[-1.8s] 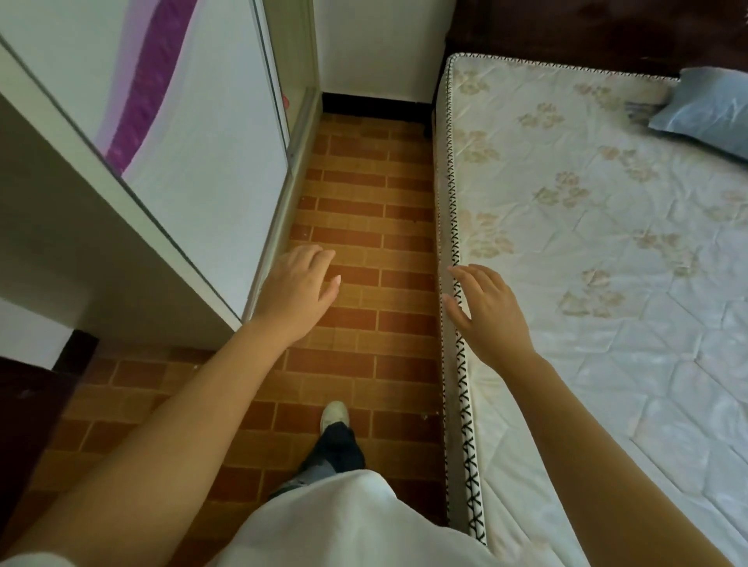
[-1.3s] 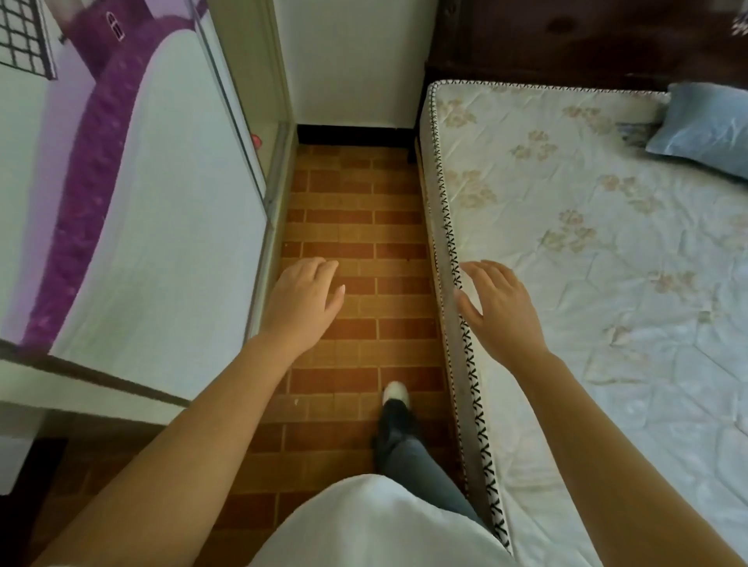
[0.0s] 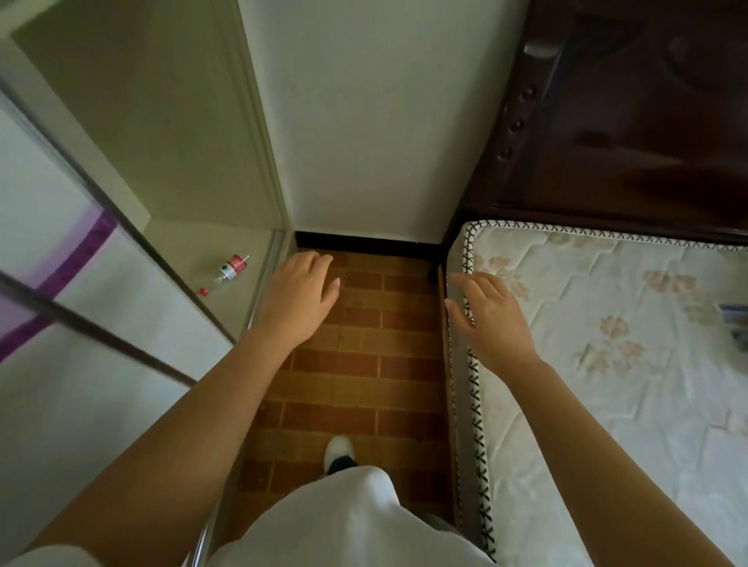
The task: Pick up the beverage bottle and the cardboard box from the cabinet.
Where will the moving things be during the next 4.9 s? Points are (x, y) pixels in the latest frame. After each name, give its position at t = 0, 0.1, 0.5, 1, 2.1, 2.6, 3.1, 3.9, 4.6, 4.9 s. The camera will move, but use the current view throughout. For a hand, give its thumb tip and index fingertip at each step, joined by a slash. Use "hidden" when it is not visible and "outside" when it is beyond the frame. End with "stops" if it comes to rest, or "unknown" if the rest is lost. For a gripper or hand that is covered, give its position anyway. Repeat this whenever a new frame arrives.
small clear water bottle with red cap and label: (228, 272) (228, 272) (228, 272) (228, 272) (228, 272) (228, 272) (228, 272) (229, 273) (239, 256) (237, 234)
left hand: (336, 280)/(327, 255) (332, 248)/(323, 226) (290, 196)/(279, 187) (250, 178)/(228, 174) (242, 252)/(227, 250) (247, 295)/(233, 292) (244, 304)/(231, 300) (246, 307)/(229, 302) (247, 305)/(232, 301) (236, 276)/(223, 272)
right hand: (448, 300)/(455, 279) (437, 268)/(443, 249) (383, 185)/(386, 173) (323, 140)/(317, 141) (282, 224)/(277, 217) (269, 263)/(263, 253) (254, 271)/(241, 258) (244, 269)/(232, 257) (255, 254)/(246, 239) (254, 237)/(248, 220)

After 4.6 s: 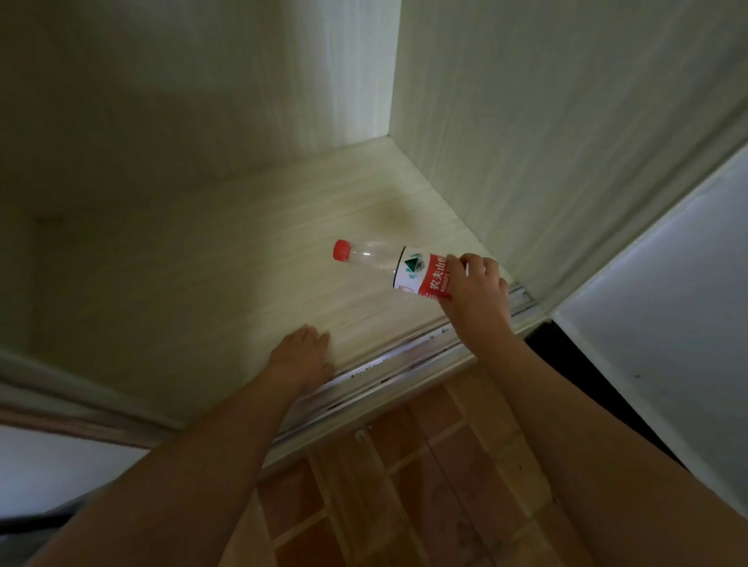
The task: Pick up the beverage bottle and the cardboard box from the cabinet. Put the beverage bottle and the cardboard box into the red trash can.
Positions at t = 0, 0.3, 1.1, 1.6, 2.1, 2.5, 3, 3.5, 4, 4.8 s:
small clear water bottle with red cap and label: (408, 269) (441, 217) hidden hidden hidden hidden hidden hidden hidden hidden
left hand: (331, 361)/(326, 326) (350, 303)/(343, 270) unknown
right hand: (440, 293)/(454, 252) (474, 260)/(505, 210) unknown

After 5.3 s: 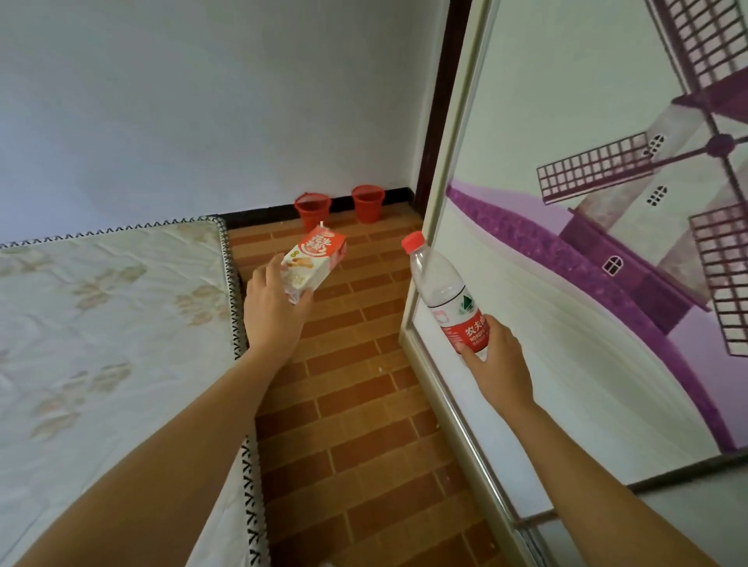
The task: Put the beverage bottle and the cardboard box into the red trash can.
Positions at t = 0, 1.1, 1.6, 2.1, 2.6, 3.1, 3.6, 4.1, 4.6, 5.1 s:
small clear water bottle with red cap and label: (450, 300) (388, 242) (367, 189) (359, 151) (353, 127) (349, 110) (348, 105) (335, 107) (325, 126) (325, 173)
small red and white drink carton: (312, 262) (285, 217) (276, 163) (292, 124) (296, 101) (299, 84) (306, 84) (301, 89) (295, 117) (304, 173)
left hand: (309, 288)/(279, 257) (285, 243)/(260, 221) (277, 187)/(259, 171) (291, 147)/(276, 135) (295, 120)/(281, 109) (300, 99)/(288, 93) (306, 101)/(294, 94) (302, 104)/(288, 100) (298, 129)/(286, 126) (308, 181)/(297, 180)
right hand: (456, 347)/(480, 316) (393, 268)/(410, 251) (366, 206)/(383, 197) (359, 164)/(372, 157) (354, 136)/(364, 130) (347, 116)/(358, 111) (352, 109)/(358, 104) (343, 109)/(345, 107) (333, 128)/(334, 125) (333, 175)/(333, 172)

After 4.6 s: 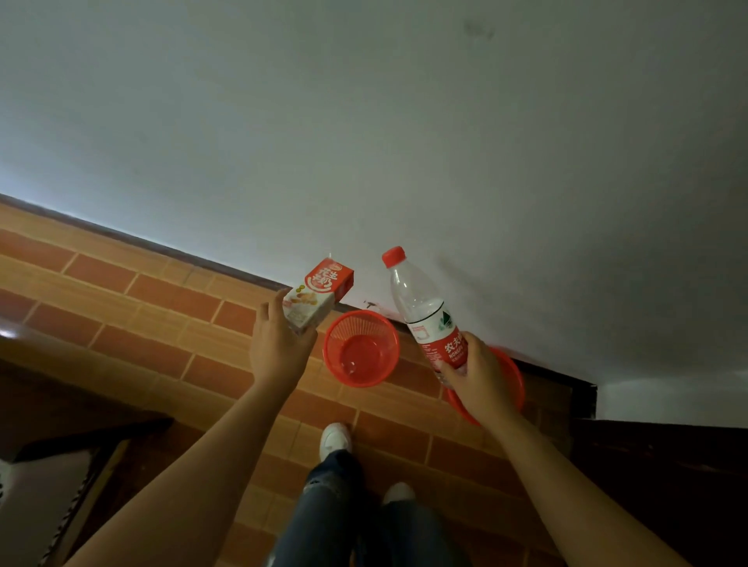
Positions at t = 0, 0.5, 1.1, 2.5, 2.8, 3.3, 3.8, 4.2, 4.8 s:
small clear water bottle with red cap and label: (427, 317) (407, 330) (395, 328) (368, 321) (356, 323) (352, 334) (361, 342) (354, 338) (354, 338)
small red and white drink carton: (317, 293) (341, 332) (360, 349) (353, 361) stops
left hand: (315, 325)/(286, 292) (344, 350)/(325, 330) (362, 358)/(357, 335) (360, 332)/(351, 320) (346, 331)/(335, 318) (353, 344)/(340, 328) (357, 342)/(349, 337) (346, 340)/(337, 327) (332, 334)/(324, 314)
right hand: (434, 362)/(454, 331) (410, 363)/(422, 343) (398, 358)/(410, 340) (378, 353)/(388, 330) (376, 356)/(391, 328) (382, 365)/(399, 339) (382, 366)/(399, 340) (382, 366)/(399, 339) (389, 347)/(397, 326)

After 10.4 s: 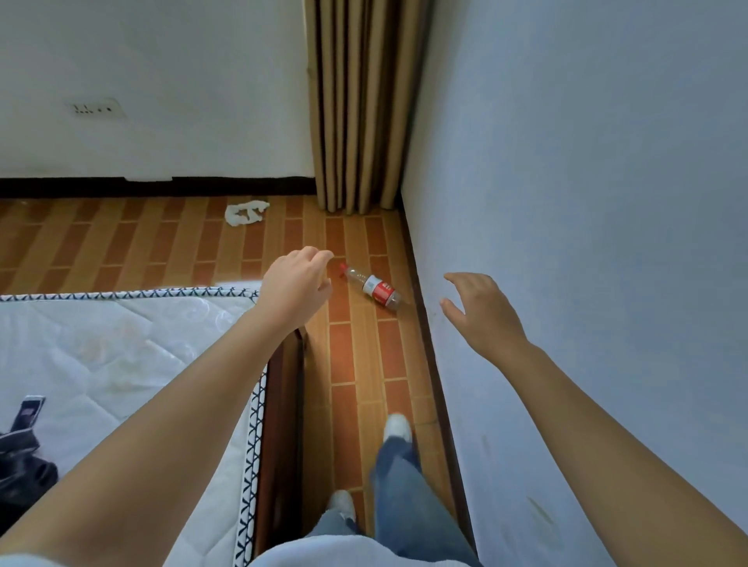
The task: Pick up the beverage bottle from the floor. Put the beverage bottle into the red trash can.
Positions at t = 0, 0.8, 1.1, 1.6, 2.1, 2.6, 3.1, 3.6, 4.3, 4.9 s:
large clear water bottle with red cap and handle: (374, 288) (374, 288) (374, 288) (374, 288) (374, 288) (368, 283) (370, 279) (370, 256) (363, 170) (270, 162)
left hand: (327, 274)/(330, 247) (346, 150)/(342, 135) (345, 188)/(342, 174) (348, 275)/(343, 266) (348, 310)/(343, 301) (350, 320)/(347, 306) (350, 319)/(346, 305) (349, 257)/(338, 248) (328, 147)/(317, 135) (211, 155)/(203, 141)
right hand: (441, 297)/(447, 272) (416, 166)/(419, 158) (402, 201)/(406, 191) (379, 274)/(386, 261) (374, 298)/(382, 281) (377, 300)/(385, 280) (378, 295)/(388, 277) (379, 275)/(391, 255) (381, 201)/(400, 166) (311, 191)/(313, 142)

